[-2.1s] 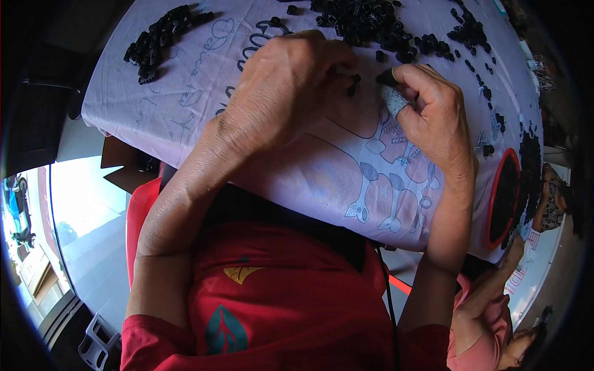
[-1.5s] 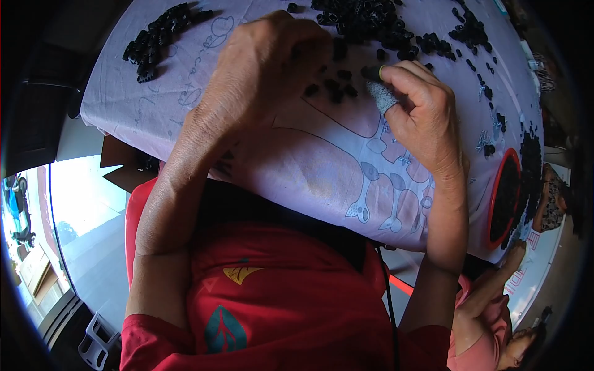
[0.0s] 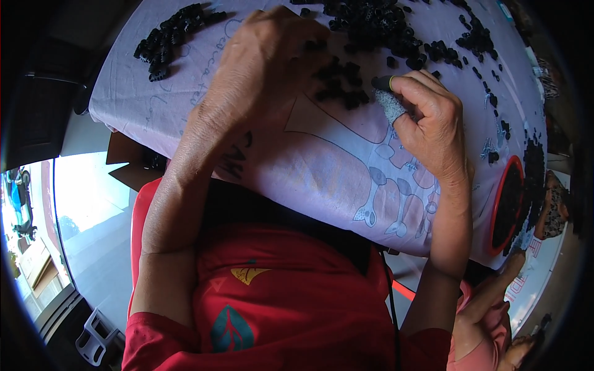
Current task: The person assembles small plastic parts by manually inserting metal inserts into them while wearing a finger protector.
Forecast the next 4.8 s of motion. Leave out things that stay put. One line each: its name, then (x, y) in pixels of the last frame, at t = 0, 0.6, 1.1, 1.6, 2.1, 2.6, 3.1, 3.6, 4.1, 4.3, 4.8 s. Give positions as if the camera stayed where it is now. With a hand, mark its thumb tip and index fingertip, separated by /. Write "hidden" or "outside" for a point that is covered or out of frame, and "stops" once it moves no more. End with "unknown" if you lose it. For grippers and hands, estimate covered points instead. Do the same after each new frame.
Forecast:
left hand: (317, 55)/(320, 41) (338, 57)/(348, 44) (335, 54)/(345, 43) (340, 37)/(355, 23) (346, 38)/(358, 23) (340, 65)/(340, 50) (338, 48)/(337, 28) (342, 36)/(355, 45) (358, 75)/(373, 66) (360, 76)/(374, 69) (361, 78)/(372, 72)

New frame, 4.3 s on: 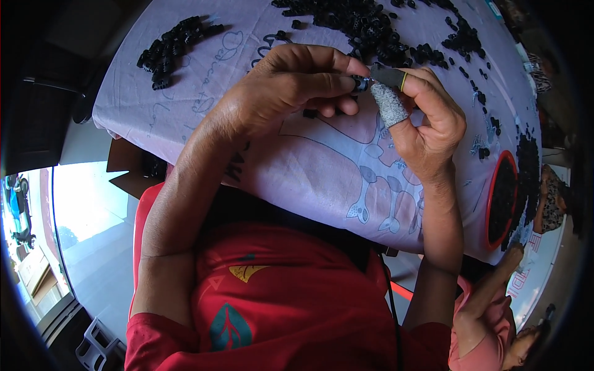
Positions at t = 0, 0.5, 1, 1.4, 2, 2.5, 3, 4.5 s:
black plastic part with metal insert: (360, 83) (360, 85) (359, 85) (342, 56) (348, 67) (347, 64) (349, 70) (358, 90)
left hand: (347, 82)/(360, 74) (348, 84)/(359, 77) (348, 84)/(361, 76) (332, 57)/(346, 52) (339, 68)/(351, 60) (338, 64)/(350, 58) (342, 69)/(353, 63) (352, 92)/(360, 83)
right hand: (382, 96)/(385, 77) (383, 96)/(379, 76) (383, 96)/(377, 80) (375, 106)/(372, 90) (375, 115)/(366, 98) (375, 113)/(367, 94) (380, 97)/(373, 82) (382, 98)/(375, 84)

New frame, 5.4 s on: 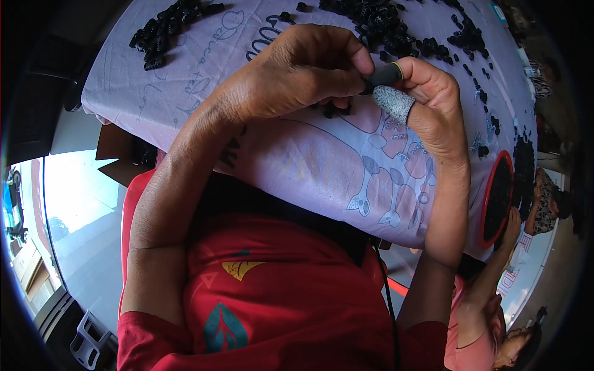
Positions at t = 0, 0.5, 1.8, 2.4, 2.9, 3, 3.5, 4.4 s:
black plastic part with metal insert: (366, 86) (361, 84) (366, 62) (370, 59) (373, 58) (376, 60) (370, 65) (371, 60)
left hand: (363, 88)/(372, 76) (359, 89)/(370, 76) (360, 63)/(361, 58) (368, 63)/(363, 65) (374, 59)/(367, 66) (376, 60)/(369, 69) (367, 67)/(367, 78) (371, 48)/(368, 58)
right hand: (388, 93)/(380, 86) (376, 90)/(374, 83) (374, 85)/(384, 58) (370, 87)/(378, 56) (371, 80)/(377, 51) (376, 79)/(382, 50) (386, 75)/(381, 56) (383, 75)/(382, 48)

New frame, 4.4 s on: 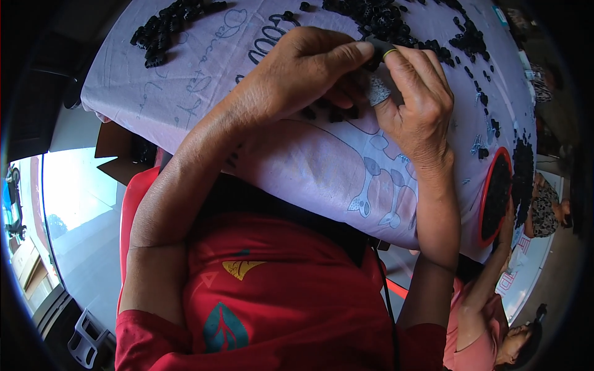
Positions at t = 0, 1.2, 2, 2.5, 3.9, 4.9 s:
handful of black plastic parts: (330, 103) (330, 103) (330, 103) (330, 103) (330, 103) (348, 75)
left hand: (372, 48)/(369, 58) (375, 52)/(367, 78) (379, 58)/(369, 74) outside (323, 63)/(326, 48) (368, 101)/(361, 70)
right hand: (384, 75)/(384, 49) (379, 78)/(395, 57) (379, 81)/(389, 60) (375, 91)/(379, 80) (412, 102)/(418, 100) (409, 104)/(418, 100)

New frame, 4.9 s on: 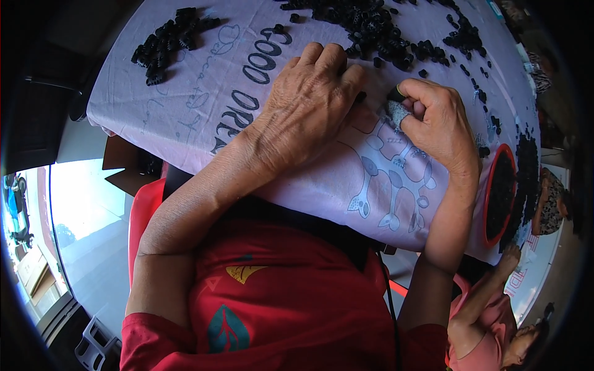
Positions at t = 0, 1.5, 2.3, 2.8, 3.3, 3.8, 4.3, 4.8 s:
handful of black plastic parts: (342, 83) (308, 97) hidden hidden hidden hidden hidden hidden
heap of black plastic parts: (371, 28) (371, 28) (371, 28) (371, 28) (371, 28) (371, 28) (382, 43) hidden
left hand: (362, 108)/(355, 78) outside (344, 97)/(343, 77) (332, 44)/(321, 30) (365, 77)/(361, 61) (333, 2)/outside (406, 64)/(398, 44) (359, 92)/(368, 78)
right hand: (405, 108)/(414, 103) (398, 97)/(397, 86) (389, 99)/(398, 98) (388, 103)/(394, 100) (404, 100)/(413, 101) (406, 98)/(414, 99) (417, 101)/(426, 102) (413, 98)/(422, 99)

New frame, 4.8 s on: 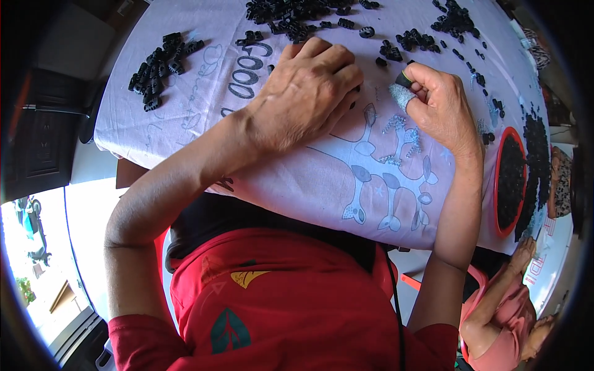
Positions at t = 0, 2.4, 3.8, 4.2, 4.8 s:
black plastic part with metal insert: hidden (279, 105) (283, 109) (283, 111) (314, 128)
left hand: (347, 93)/(354, 77) (270, 121)/(272, 106) (273, 126)/(274, 112) (269, 123)/(275, 110) (294, 140)/(300, 130)

